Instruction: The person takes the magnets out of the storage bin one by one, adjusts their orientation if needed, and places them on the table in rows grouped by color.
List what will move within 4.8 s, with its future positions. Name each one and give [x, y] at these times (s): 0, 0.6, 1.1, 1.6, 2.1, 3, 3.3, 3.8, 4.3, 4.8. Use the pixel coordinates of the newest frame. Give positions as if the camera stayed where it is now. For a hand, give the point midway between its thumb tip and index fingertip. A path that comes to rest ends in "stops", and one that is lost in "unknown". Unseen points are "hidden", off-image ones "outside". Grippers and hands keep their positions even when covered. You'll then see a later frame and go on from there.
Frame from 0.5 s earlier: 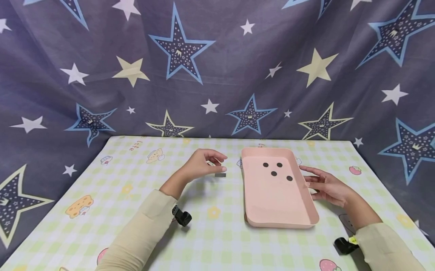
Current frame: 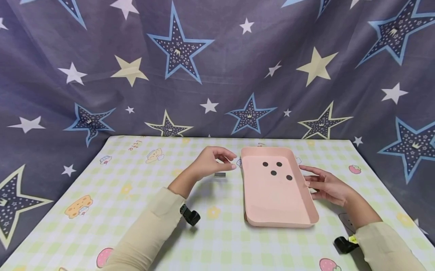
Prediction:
round black magnet: [273, 172] [273, 172] [273, 172] [273, 172] [273, 172] [273, 172] [273, 172] [275, 173] [279, 175] [283, 169]
left hand: [230, 162] [247, 163] [260, 160] [270, 159] [277, 159] [271, 168] [269, 171] [269, 174] [272, 175] [276, 169]

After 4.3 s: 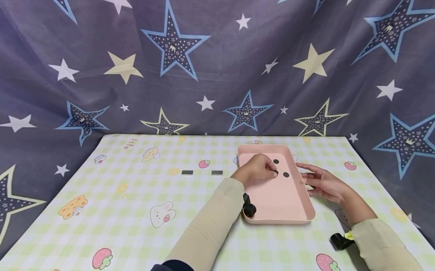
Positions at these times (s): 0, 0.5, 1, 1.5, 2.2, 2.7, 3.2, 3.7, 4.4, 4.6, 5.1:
round black magnet: [276, 172] [280, 166] [282, 161] [279, 160] [264, 161] [253, 163] [243, 166] [232, 176] [224, 186] [224, 188] [225, 191]
left hand: [269, 172] [273, 166] [275, 161] [273, 160] [258, 161] [247, 163] [237, 166] [229, 175] [219, 186] [219, 187] [220, 191]

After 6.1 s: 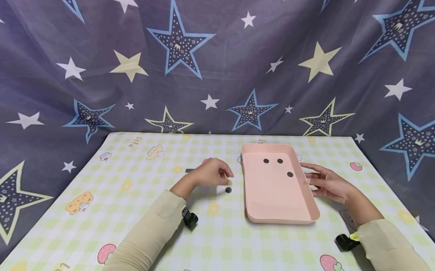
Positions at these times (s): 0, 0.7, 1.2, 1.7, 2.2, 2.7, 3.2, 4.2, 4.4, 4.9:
left hand: [225, 180] [232, 172] [241, 169] [252, 168] [264, 165] [272, 163] [270, 159] [268, 154] [269, 155] [262, 162]

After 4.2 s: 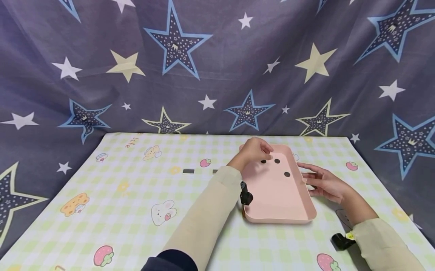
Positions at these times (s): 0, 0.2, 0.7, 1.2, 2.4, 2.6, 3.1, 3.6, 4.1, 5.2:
round black magnet: [263, 161] [263, 161] [264, 160] [266, 163] [275, 164] [277, 164] [279, 159] [276, 158] [263, 159] [234, 169]
left hand: [266, 154] [266, 155] [260, 162] [262, 165] [269, 164] [271, 163] [273, 159] [269, 160] [257, 159] [231, 169]

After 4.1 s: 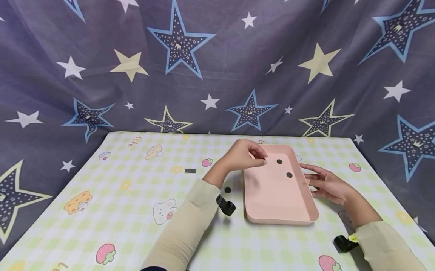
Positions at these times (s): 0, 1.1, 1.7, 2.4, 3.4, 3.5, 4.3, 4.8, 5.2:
round black magnet: [265, 159] [236, 169] [221, 177] [212, 188] hidden hidden [211, 190] stops
left hand: [260, 159] [233, 169] [218, 177] [209, 188] [210, 188] [212, 187] [218, 173] [224, 169] [230, 167]

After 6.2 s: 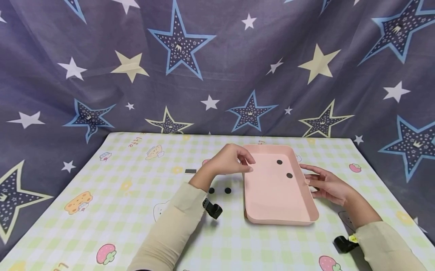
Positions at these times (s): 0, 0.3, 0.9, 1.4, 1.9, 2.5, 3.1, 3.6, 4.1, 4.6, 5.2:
round black magnet: [290, 175] [290, 175] [290, 175] [290, 175] [290, 175] [290, 175] [290, 175] [290, 177] [292, 176] [293, 173] [294, 167]
left hand: [247, 167] [252, 165] [260, 164] [270, 160] [280, 162] [282, 167] [284, 176] [284, 178] [285, 177] [286, 172] [289, 167]

